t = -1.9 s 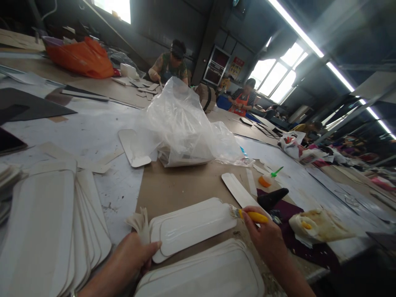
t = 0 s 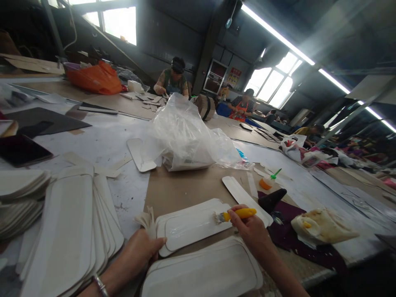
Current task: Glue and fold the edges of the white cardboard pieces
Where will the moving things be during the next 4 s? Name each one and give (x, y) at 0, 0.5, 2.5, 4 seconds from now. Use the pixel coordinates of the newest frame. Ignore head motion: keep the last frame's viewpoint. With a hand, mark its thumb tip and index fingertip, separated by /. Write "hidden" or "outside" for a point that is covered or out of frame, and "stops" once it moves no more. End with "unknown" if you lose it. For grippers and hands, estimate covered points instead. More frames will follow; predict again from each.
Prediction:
yellow-handled glue brush: (236, 214) (257, 213) (274, 197) (180, 223)
bundle of white strips: (148, 223) (147, 223) (117, 253) (163, 265)
single white strip: hidden hidden (264, 224) (218, 242)
left hand: (162, 239)/(155, 259) (162, 239)/(154, 260) (135, 264)/(123, 278) (164, 243)/(166, 244)
right hand: (230, 210)/(230, 214) (252, 208)/(252, 210) (259, 207)/(259, 202) (178, 225)/(182, 226)

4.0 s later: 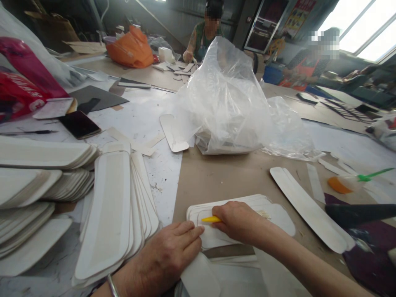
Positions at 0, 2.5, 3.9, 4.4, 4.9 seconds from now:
yellow-handled glue brush: (217, 219) (307, 215) hidden hidden outside
bundle of white strips: (199, 276) (209, 268) outside outside outside
rounded white cardboard piece: (247, 221) (244, 229) outside outside outside
single white strip: (272, 264) (244, 230) outside outside outside
left hand: (200, 249)/(202, 246) (192, 247)/(206, 243) outside outside outside
right hand: (214, 222)/(218, 222) (292, 212)/(299, 224) unknown

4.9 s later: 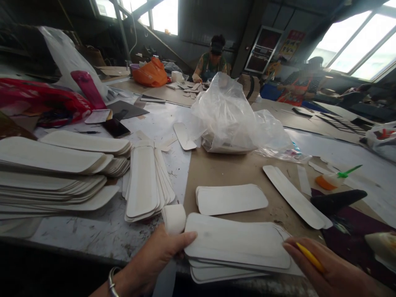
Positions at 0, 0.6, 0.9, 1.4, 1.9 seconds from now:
yellow-handled glue brush: (311, 258) (220, 241) (221, 252) (222, 253) (218, 241)
rounded white cardboard piece: (238, 241) (234, 238) (231, 238) (231, 237) (229, 234)
single white strip: (238, 241) (205, 234) (204, 238) (204, 238) (202, 235)
left hand: (198, 233)/(196, 233) (198, 233)/(202, 222) (199, 233)/(203, 222) (200, 235)/(201, 230) (197, 236)/(199, 234)
right hand: (289, 252)/(285, 245) (228, 237)/(213, 230) (226, 235)/(215, 239) (219, 233)/(214, 237) (214, 225)/(216, 236)

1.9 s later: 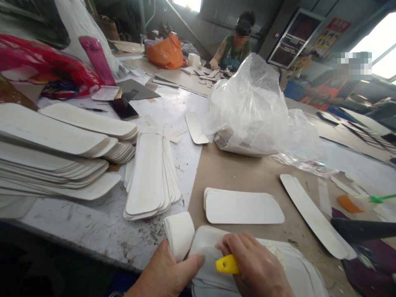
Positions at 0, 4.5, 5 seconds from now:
yellow-handled glue brush: (230, 264) outside outside
rounded white cardboard piece: (246, 261) (239, 268) (243, 273)
single white strip: (212, 253) (240, 269) (244, 274)
right hand: (228, 243)/(227, 256) (357, 292)/outside (386, 291)/(359, 282)

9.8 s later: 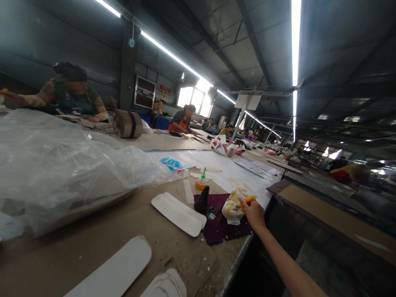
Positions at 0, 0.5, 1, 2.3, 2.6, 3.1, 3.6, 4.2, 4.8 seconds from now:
yellow-handled glue brush: (247, 200) (205, 226) outside (100, 276) (131, 250) (134, 247) (122, 261) (137, 247) (134, 244)

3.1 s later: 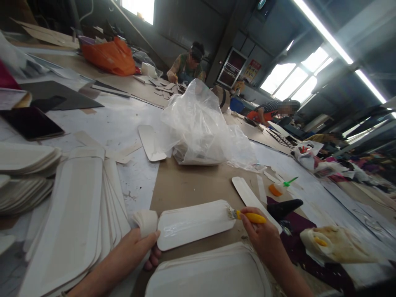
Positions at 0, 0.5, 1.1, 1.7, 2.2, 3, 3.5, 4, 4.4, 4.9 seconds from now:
yellow-handled glue brush: (247, 216) (239, 220) (243, 215) (251, 215) (179, 230) (215, 223) (226, 220) (177, 218) (175, 220) (174, 220)
bundle of white strips: (145, 222) (145, 222) (146, 223) (136, 223) (125, 244) (116, 237) (129, 232) (140, 220) (142, 220) (145, 218)
single white strip: hidden hidden hidden hidden hidden hidden (218, 233) (205, 241) stops
left hand: (163, 233)/(158, 256) (165, 231)/(158, 254) (165, 232)/(159, 255) (159, 228)/(151, 255) (161, 252)/(161, 272) (149, 241)/(143, 257) (154, 232)/(149, 261) (160, 227)/(156, 247) (159, 230)/(157, 247) (165, 228)/(160, 244)
right hand: (241, 214)/(242, 214) (233, 218)/(232, 217) (238, 213)/(239, 214) (243, 208)/(241, 209) (146, 257)/(162, 256) unknown

